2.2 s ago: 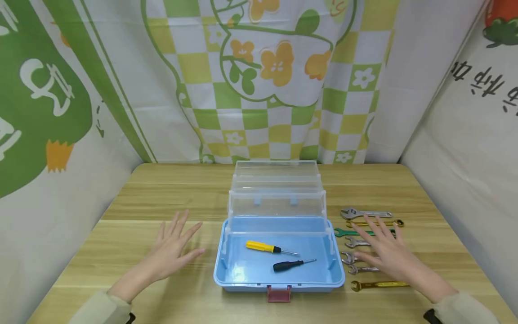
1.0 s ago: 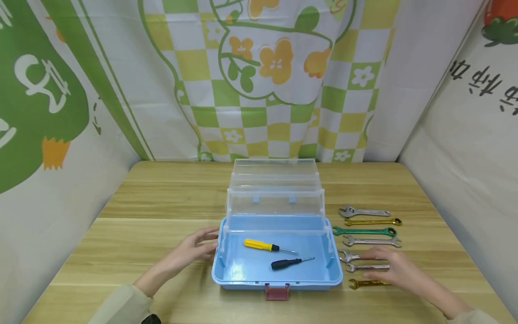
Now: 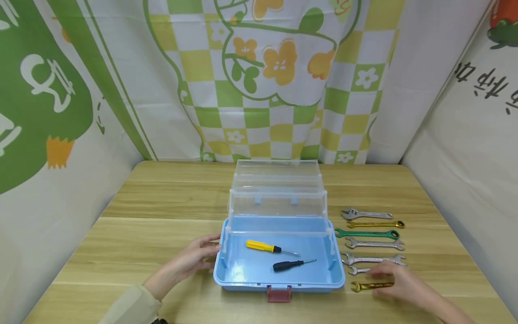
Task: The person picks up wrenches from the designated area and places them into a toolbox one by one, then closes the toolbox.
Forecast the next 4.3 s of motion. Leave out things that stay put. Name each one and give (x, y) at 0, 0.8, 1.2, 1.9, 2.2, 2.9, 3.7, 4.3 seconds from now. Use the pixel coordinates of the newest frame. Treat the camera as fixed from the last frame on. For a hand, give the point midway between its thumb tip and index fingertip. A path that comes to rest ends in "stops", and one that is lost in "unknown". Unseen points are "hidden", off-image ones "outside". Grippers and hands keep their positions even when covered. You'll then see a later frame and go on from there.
gold ratcheting wrench: (386, 284) (386, 285) (386, 283) (383, 280) (382, 266) (374, 239) (354, 218) (327, 206)
right hand: (358, 280) (357, 281) (358, 281) (360, 277) (361, 265) (354, 238) (333, 218) (307, 206)

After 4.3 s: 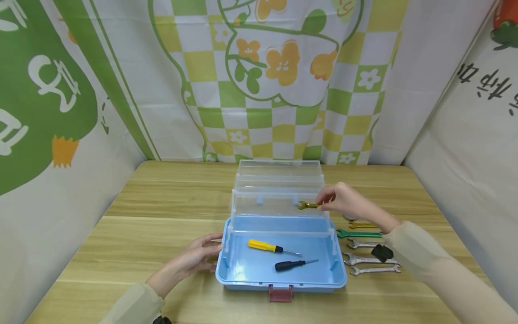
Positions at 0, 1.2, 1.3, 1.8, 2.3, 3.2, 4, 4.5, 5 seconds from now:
gold ratcheting wrench: (329, 206) (285, 207) (283, 208) stops
right hand: (309, 206) (265, 207) (264, 207) (260, 209) (260, 211) (259, 211) (261, 211) (264, 212) (270, 218)

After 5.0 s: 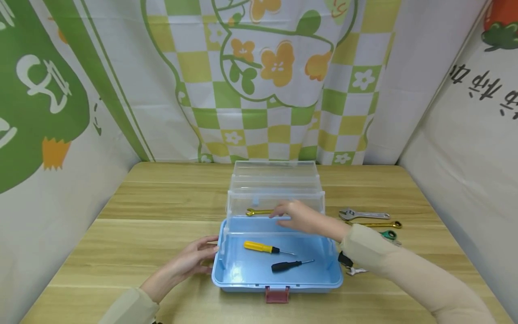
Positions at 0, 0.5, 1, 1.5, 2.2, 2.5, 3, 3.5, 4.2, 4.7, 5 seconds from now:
right hand: (265, 219) (279, 223) (299, 226) (321, 229) (343, 245) (349, 251) (352, 260) (354, 263) stops

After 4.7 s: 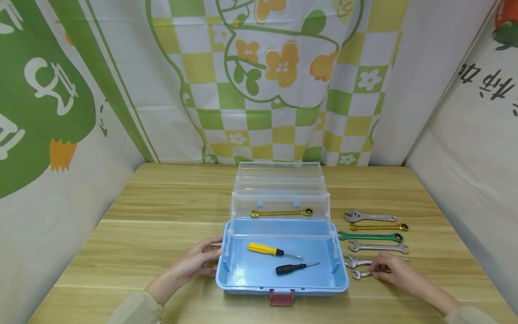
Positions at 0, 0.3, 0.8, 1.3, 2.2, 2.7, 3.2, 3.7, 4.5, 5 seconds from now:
small silver open-end wrench: (377, 274) (378, 274) (378, 274) (379, 258) (366, 229) (351, 218) (332, 212) (319, 209) (297, 211) (291, 217)
right hand: (360, 270) (362, 269) (364, 271) (365, 255) (355, 228) (341, 217) (324, 210) (308, 207) (286, 208) (282, 215)

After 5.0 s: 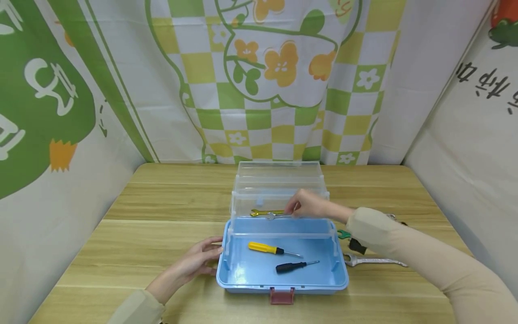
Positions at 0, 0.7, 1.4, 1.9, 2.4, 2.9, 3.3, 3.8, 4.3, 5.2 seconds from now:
right hand: (281, 213) (276, 215) (274, 216) (273, 216) (273, 218) (281, 218) (291, 223) (307, 227) (324, 230) (349, 244)

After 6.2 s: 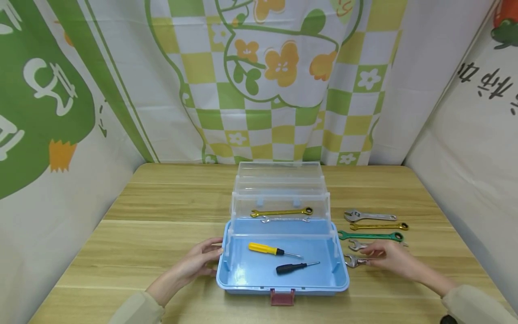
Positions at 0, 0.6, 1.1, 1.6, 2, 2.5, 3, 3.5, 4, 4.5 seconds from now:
large silver open-end wrench: (377, 261) (377, 261) (377, 261) (377, 260) (377, 260) (378, 260) (380, 260) (380, 258) (381, 249) (379, 241)
right hand: (353, 256) (353, 259) (354, 259) (354, 258) (354, 257) (355, 258) (357, 258) (358, 253) (359, 246) (357, 237)

